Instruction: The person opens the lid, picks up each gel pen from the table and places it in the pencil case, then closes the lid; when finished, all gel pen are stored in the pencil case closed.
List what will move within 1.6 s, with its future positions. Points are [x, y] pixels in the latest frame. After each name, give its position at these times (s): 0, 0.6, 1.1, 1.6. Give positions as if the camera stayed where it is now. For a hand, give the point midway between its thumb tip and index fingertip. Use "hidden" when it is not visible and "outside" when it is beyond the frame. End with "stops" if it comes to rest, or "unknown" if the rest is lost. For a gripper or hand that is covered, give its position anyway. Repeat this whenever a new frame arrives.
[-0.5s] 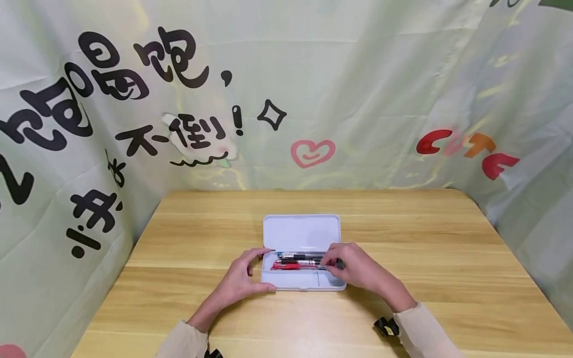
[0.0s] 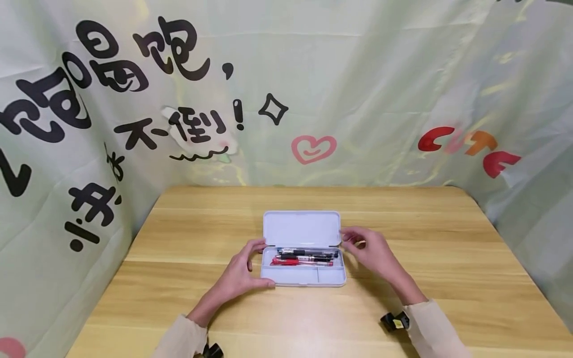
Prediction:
pale lavender pencil case with hinged lid: [303, 251] [302, 251] [303, 263] [303, 266]
right hand: [346, 243] [346, 247] [349, 252] [346, 259]

